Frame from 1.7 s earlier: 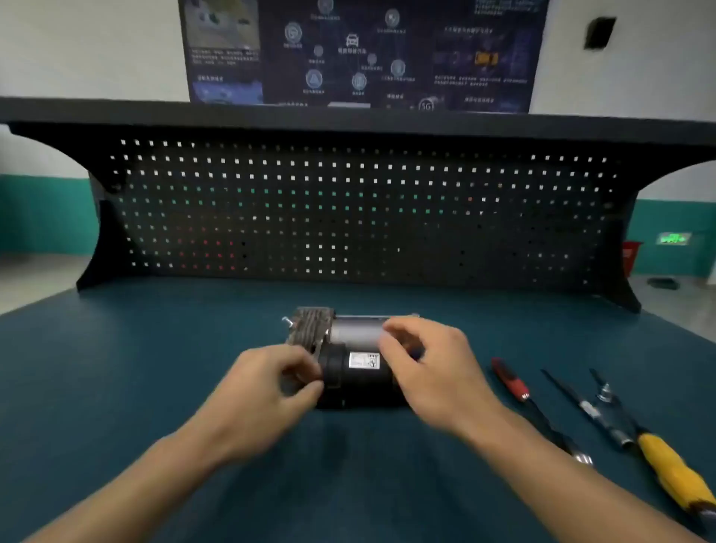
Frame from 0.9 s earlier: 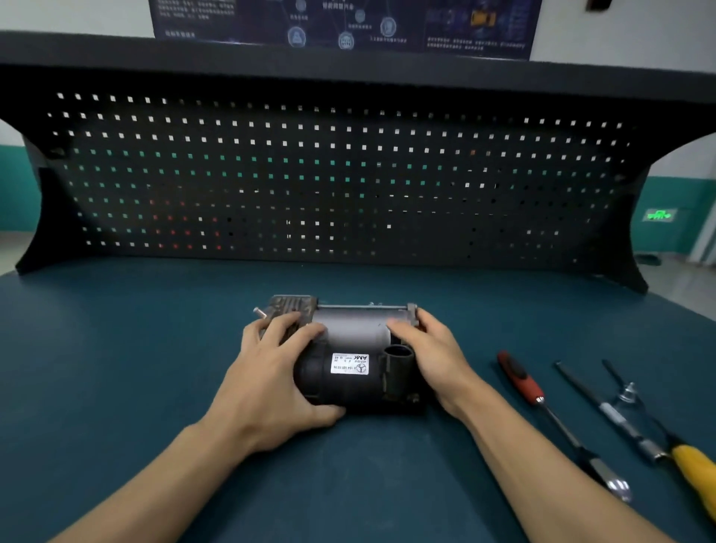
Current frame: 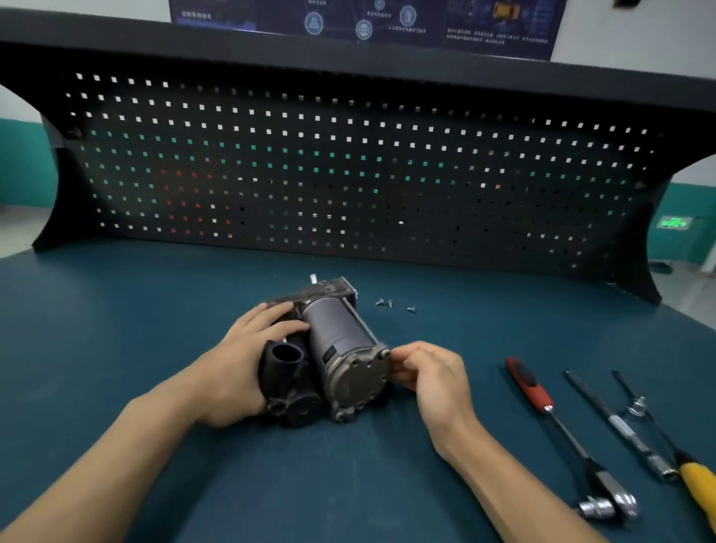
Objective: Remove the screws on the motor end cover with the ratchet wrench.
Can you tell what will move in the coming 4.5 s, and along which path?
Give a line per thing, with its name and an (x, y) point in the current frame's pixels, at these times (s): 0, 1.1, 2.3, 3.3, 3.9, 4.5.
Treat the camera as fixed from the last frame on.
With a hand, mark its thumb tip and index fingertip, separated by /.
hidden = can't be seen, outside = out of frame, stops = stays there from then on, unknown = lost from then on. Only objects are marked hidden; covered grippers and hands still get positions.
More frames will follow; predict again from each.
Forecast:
gray and black motor assembly: (324, 353) (286, 366) (325, 369) (328, 368) (336, 374) (325, 372)
red-handled ratchet wrench: (564, 429) (564, 429) (564, 429) (532, 432) (545, 456) (533, 458)
chrome socket bit: (594, 508) (594, 508) (594, 508) (504, 479) (459, 417) (438, 417)
left hand: (290, 398)/(308, 321) (253, 342)/(259, 349) (339, 355)/(350, 329) (338, 357)/(350, 337) (356, 361)/(364, 331) (446, 456)/(416, 353)
right hand: (404, 363)/(380, 365) (291, 422)/(284, 428) (445, 389)/(422, 384) (562, 462)/(519, 466) (477, 456)/(481, 450) (446, 454)/(450, 439)

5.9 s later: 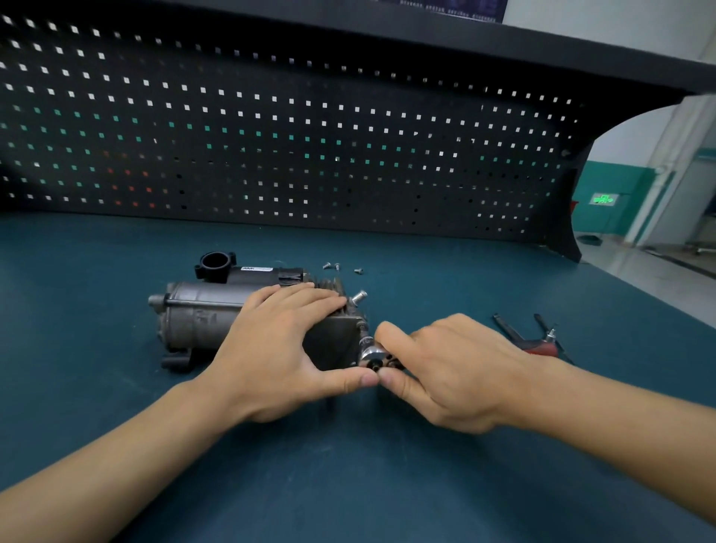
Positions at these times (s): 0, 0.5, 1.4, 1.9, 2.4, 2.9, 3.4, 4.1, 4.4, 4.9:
gray and black motor assembly: (255, 315) (254, 314) (253, 315) (252, 314) (250, 293) (253, 295) (252, 300) (267, 328) (269, 331) (261, 338)
red-handled ratchet wrench: (470, 357) (472, 309) (449, 372) (449, 372) (412, 296) (406, 276) (394, 221) (377, 244) (391, 247) (389, 242)
chrome socket bit: (367, 341) (363, 349) (367, 348) (371, 343) (365, 289) (360, 283) (354, 273) (364, 274) (367, 276) (365, 289)
left hand: (376, 378)/(351, 296) (378, 384)/(350, 301) (377, 378)/(374, 326) (378, 369)/(375, 327) (377, 307)/(355, 259) (310, 311)/(323, 244) (313, 312)/(323, 249) (349, 255)/(332, 263) (354, 275)/(360, 283) (350, 275)/(352, 296)
right hand: (380, 377)/(402, 357) (370, 365)/(395, 332) (368, 383)/(395, 377) (387, 348)/(363, 380) (377, 285)/(372, 306) (372, 277)/(375, 294) (361, 273)/(374, 284) (368, 281)/(367, 274) (368, 283)/(365, 270) (378, 265)/(371, 291)

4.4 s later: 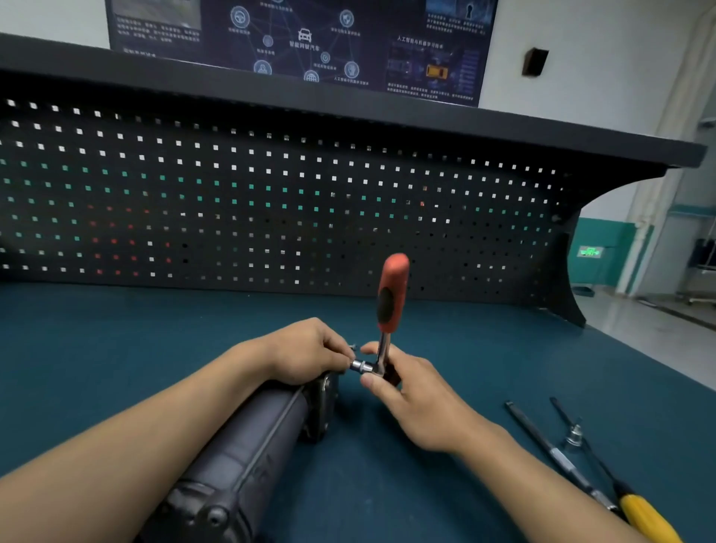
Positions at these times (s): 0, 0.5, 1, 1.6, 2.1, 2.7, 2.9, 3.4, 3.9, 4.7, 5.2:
gray and black motor assembly: (246, 437) (233, 455) (229, 459) (224, 460) stops
red-handled ratchet wrench: (387, 330) (386, 325) (388, 364) (399, 316) (345, 423) (355, 442) (361, 394) (388, 316) (391, 322) (385, 321) (373, 327)
chrome socket bit: (361, 366) (359, 382) (359, 384) (358, 387) (353, 381) (352, 382) (342, 380) (350, 383) stops
left hand: (346, 362)/(353, 371) (342, 370)/(344, 392) (336, 353)/(351, 388) (335, 352)/(351, 389) (332, 353)/(347, 383) (329, 352)/(345, 386) (329, 352)/(345, 384) (332, 354)/(342, 385) (333, 355)/(343, 386) (331, 351)/(344, 384) (329, 350)/(342, 382)
right hand: (362, 373)/(359, 356) (373, 351)/(366, 382) (375, 356)/(381, 397) (367, 372)/(367, 378) (366, 401)/(357, 363) (364, 407)/(355, 371) (359, 404)/(355, 367) (357, 381)/(356, 373) (365, 360)/(360, 385) (363, 362)/(364, 384) (359, 389)/(356, 370)

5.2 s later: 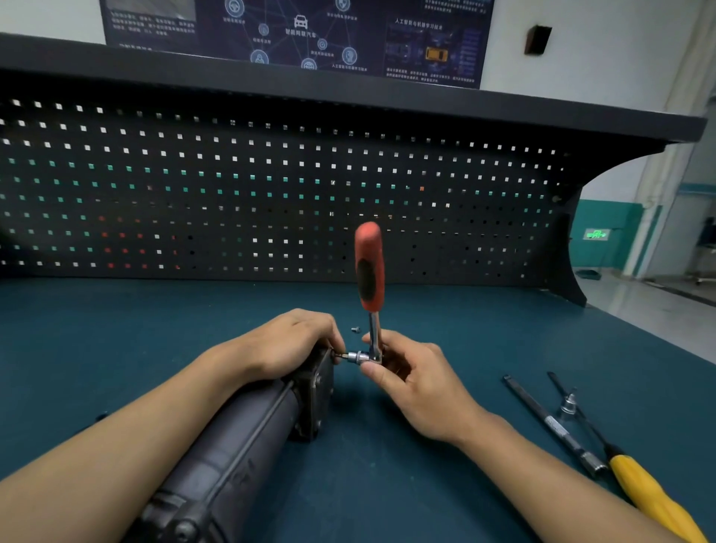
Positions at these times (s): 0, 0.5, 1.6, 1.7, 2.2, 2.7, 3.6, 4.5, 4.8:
red-handled ratchet wrench: (373, 305) (346, 395) (385, 342) (385, 338) (384, 281) (350, 353) (380, 305) (384, 326) (382, 326)
left hand: (332, 328)/(345, 358) (335, 332)/(355, 361) (341, 334)/(344, 365) (341, 334)/(344, 364) (337, 332)/(349, 362) (344, 336)/(349, 356) (336, 332)/(344, 361) stops
right hand: (361, 363)/(357, 345) (361, 378)/(356, 363) (368, 331)/(369, 361) (366, 336)/(370, 365) (360, 351)/(362, 351) (361, 373)/(356, 351) (357, 363)/(354, 349) (364, 328)/(366, 361) (365, 329)/(365, 364)

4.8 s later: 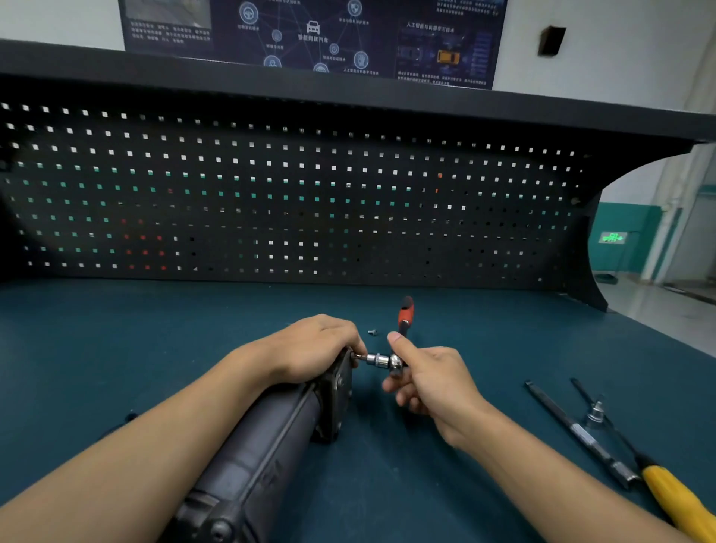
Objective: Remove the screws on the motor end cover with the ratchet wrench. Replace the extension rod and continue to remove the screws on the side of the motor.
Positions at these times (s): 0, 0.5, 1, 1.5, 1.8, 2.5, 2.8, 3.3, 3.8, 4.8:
gray and black motor assembly: (261, 433) (260, 433) (259, 434) (259, 435) (257, 434) (257, 434) (260, 434) (256, 448) (261, 451) (320, 445)
red-handled ratchet wrench: (403, 329) (380, 310) (378, 428) (392, 298) (402, 285) (398, 287) (397, 286) (398, 321) (400, 329) (525, 367)
chrome socket bit: (377, 360) (374, 358) (372, 359) (372, 358) (375, 359) (375, 357) (376, 358) (377, 363) (381, 357) (466, 259)
left hand: (359, 336)/(366, 361) (358, 334)/(367, 358) (356, 336)/(365, 359) (353, 336)/(360, 359) (354, 335)/(361, 359) (362, 354)/(371, 350) (367, 350)/(367, 364) (366, 351)/(365, 364) (369, 350)/(369, 363) (471, 262)/(488, 274)
right hand: (386, 332)/(386, 367) (379, 364)/(376, 356) (392, 384)/(373, 359) (380, 357)/(379, 355) (384, 334)/(380, 347) (385, 341)/(379, 352) (387, 341)/(380, 348) (387, 341)/(382, 367) (392, 333)/(391, 358) (500, 245)/(475, 311)

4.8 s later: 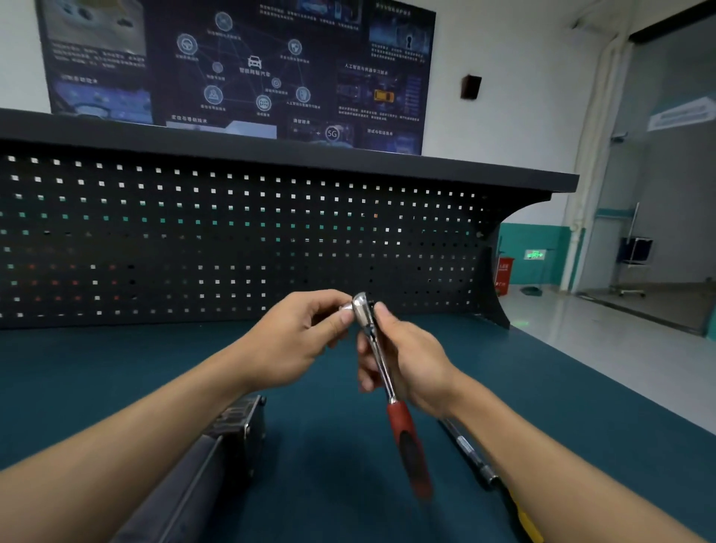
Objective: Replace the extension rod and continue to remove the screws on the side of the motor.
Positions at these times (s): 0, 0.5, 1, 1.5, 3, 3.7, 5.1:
gray and black motor assembly: (185, 476) (185, 476) (185, 476) (185, 476) (185, 476) (185, 476) (156, 505)
red-handled ratchet wrench: (392, 397) (420, 398) (432, 424) (475, 416) (430, 416) (443, 418) (423, 430)
chrome socket bit: (347, 309) (355, 339) (330, 433) hidden (332, 433) (326, 303) (278, 379)
long steel extension rod: (463, 444) (463, 444) (470, 453) (478, 461) (395, 323) (407, 315) (342, 368)
left hand: (352, 311)/(367, 320) (360, 343)/(358, 352) (327, 449)/(328, 436) (437, 447)/(445, 445) (387, 319)/(385, 285) (325, 279)/(325, 305) (290, 383)/(295, 382)
right hand: (373, 297)/(355, 352) (430, 295)/(408, 331) (451, 327)/(426, 350) (506, 326)/(470, 338) (418, 318)/(428, 340) (452, 325)/(457, 341) (388, 348)/(388, 360)

